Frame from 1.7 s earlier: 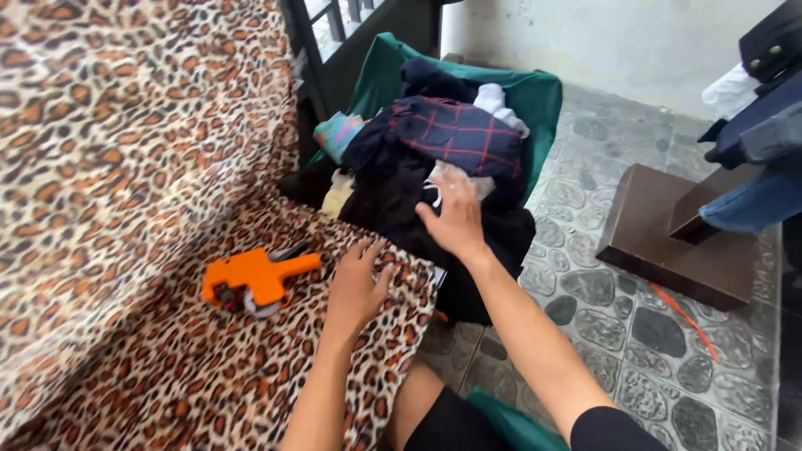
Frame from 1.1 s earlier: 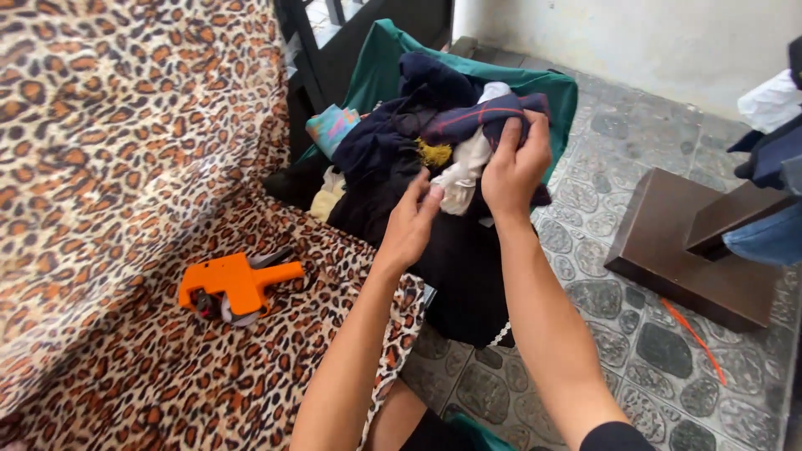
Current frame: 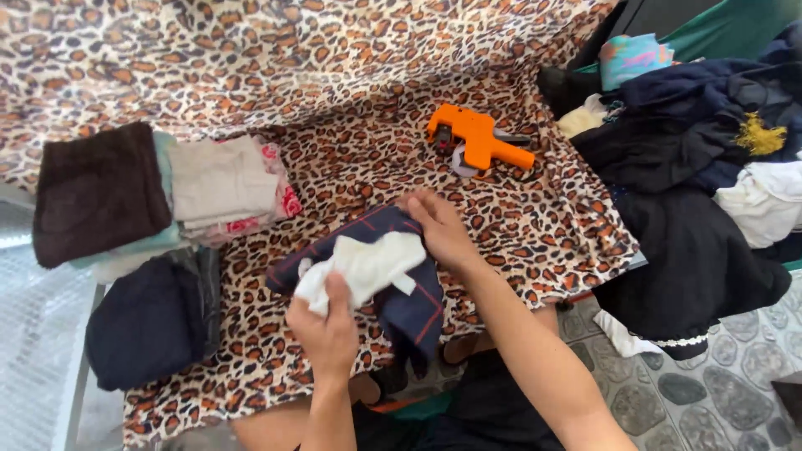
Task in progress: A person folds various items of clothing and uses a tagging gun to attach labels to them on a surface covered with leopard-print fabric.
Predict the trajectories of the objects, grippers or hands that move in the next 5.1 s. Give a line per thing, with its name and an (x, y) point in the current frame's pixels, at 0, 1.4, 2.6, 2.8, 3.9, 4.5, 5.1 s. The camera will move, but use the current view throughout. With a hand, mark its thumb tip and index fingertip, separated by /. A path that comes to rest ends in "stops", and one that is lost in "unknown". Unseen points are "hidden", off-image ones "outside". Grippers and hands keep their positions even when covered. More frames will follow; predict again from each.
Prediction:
navy pants with red checks: (391, 282) (400, 316) (434, 269) stops
small white cloth with strings: (361, 267) (558, 189) stops
left hand: (335, 279)/(341, 270) (313, 301)/(283, 281) (360, 333)/(313, 289) (354, 317)/(326, 297) (357, 302)/(357, 297) (375, 297)/(378, 286) (374, 301)/(381, 296)
right hand: (413, 200)/(407, 206) (518, 239)/(494, 198) (581, 245)/(570, 237) (550, 261)/(528, 236) (380, 291)/(376, 285) (387, 289)/(385, 268) (391, 289)/(389, 286)

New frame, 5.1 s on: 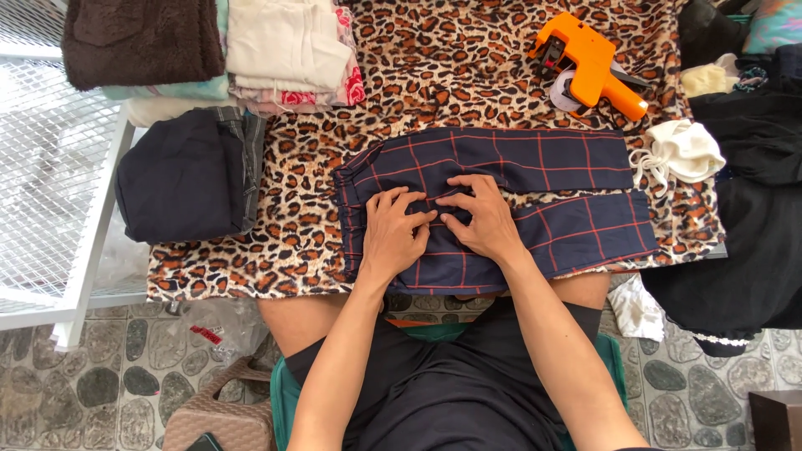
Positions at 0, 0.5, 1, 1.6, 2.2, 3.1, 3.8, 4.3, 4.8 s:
left hand: (424, 222)/(433, 218) (425, 221)/(434, 216) (425, 222)/(435, 216) (414, 219)/(418, 206) (415, 223)/(411, 180) (416, 223)/(414, 182) (392, 214)/(388, 203) (365, 225)/(349, 215) (379, 215)/(373, 211)
right hand: (446, 213)/(445, 209) (446, 214)/(443, 204) (446, 213)/(439, 206) (447, 213)/(441, 206) (447, 213)/(439, 206) (448, 213)/(441, 204) (448, 206)/(445, 189) (449, 207)/(445, 194) (401, 208)/(394, 199)

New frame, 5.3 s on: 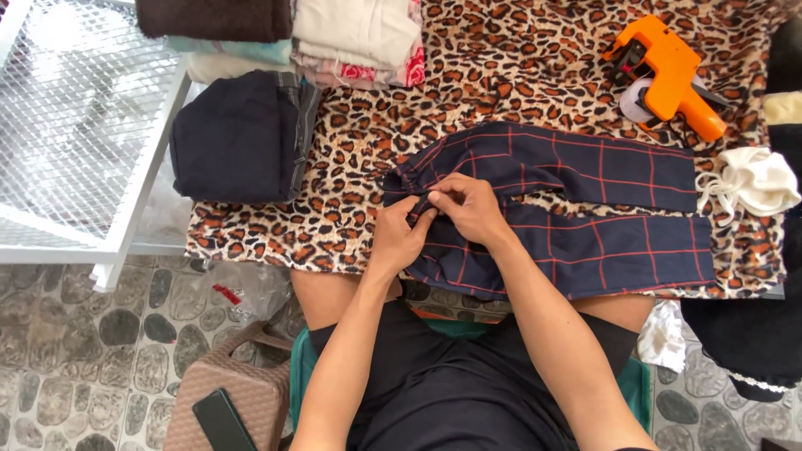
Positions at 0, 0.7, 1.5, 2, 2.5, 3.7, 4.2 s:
left hand: (430, 213)/(430, 217) (419, 208)/(418, 196) (411, 221)/(415, 197) (420, 217)/(416, 198) (407, 201)/(396, 191) (420, 195)/(412, 197) (412, 203)/(419, 188)
right hand: (432, 195)/(430, 193) (438, 203)/(437, 190) (434, 207)/(437, 190) (435, 206)/(439, 186) (446, 190)/(443, 178) (420, 214)/(430, 188) (423, 217)/(432, 204)

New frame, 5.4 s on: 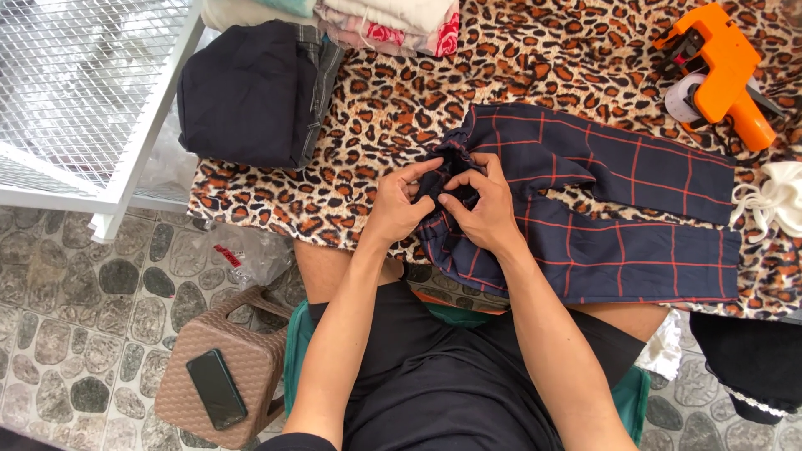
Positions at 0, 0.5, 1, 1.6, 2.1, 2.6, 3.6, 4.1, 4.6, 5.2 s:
navy pants with red checks: (568, 209) (567, 206) (571, 210) (575, 180) (586, 188) (590, 193) (581, 179) (575, 180) (580, 173) (580, 170)
left hand: (428, 203)/(440, 163) (434, 183)/(440, 163) (457, 178)/(440, 149) (480, 97)/(485, 96) (485, 107)/(472, 124) (488, 97)/(503, 113) (485, 97)/(492, 107) (497, 113)/(495, 109) (494, 110)/(498, 111) (491, 110)/(486, 125)
right hand: (443, 195)/(449, 185) (444, 193)/(446, 200) (472, 166)/(474, 169) (492, 121)/(499, 108) (497, 108)/(499, 103) (509, 104)/(503, 113) (493, 133)/(495, 133) (522, 117)/(519, 149) (497, 143)/(511, 147) (490, 150)/(508, 148)

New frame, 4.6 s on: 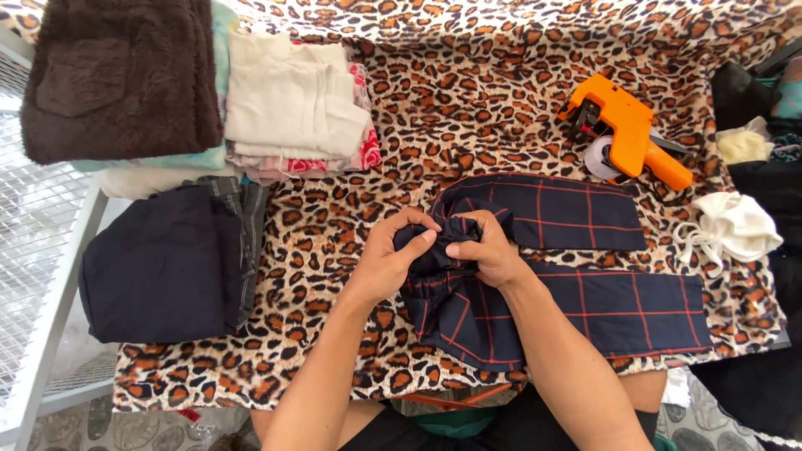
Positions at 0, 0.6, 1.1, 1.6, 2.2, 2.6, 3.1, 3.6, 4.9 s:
navy pants with red checks: (536, 271) (535, 268) (536, 266) (536, 262) (534, 259) (533, 264) (498, 288) (494, 294) (491, 284)
left hand: (432, 231)/(437, 229) (429, 229)/(429, 243) (429, 228)/(430, 228) (427, 226)/(415, 207) (425, 254)/(418, 225) (391, 219)/(397, 231) (413, 259)/(413, 230) (405, 254)/(410, 225) (403, 247)/(413, 245)
right hand: (445, 249)/(460, 250) (441, 259)/(458, 254) (443, 246)/(450, 241) (443, 218)/(453, 209) (434, 229)/(444, 210) (433, 256)/(434, 211) (430, 271)/(421, 236) (428, 256)/(441, 261) (474, 229)/(474, 256)

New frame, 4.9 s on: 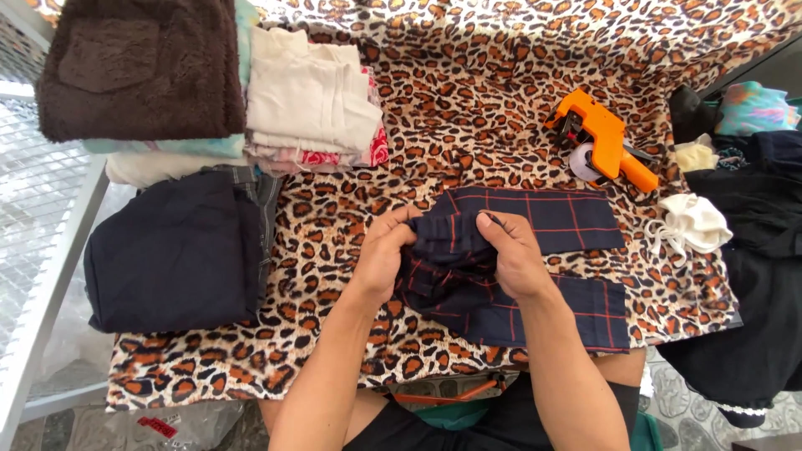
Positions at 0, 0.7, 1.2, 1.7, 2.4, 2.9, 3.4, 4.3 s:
left hand: (420, 234)/(430, 231) (429, 229)/(432, 207) (426, 226)/(434, 210) (455, 267)/(452, 220) (439, 232)/(435, 220) (443, 241)/(443, 215) (431, 233)/(415, 224) (453, 260)/(434, 256)
right hand: (482, 218)/(483, 244) (500, 203)/(479, 235) (465, 237)/(477, 194) (474, 222)/(472, 237) (465, 230)/(467, 219) (465, 226)/(463, 218) (480, 224)/(481, 227) (462, 229)/(472, 233)

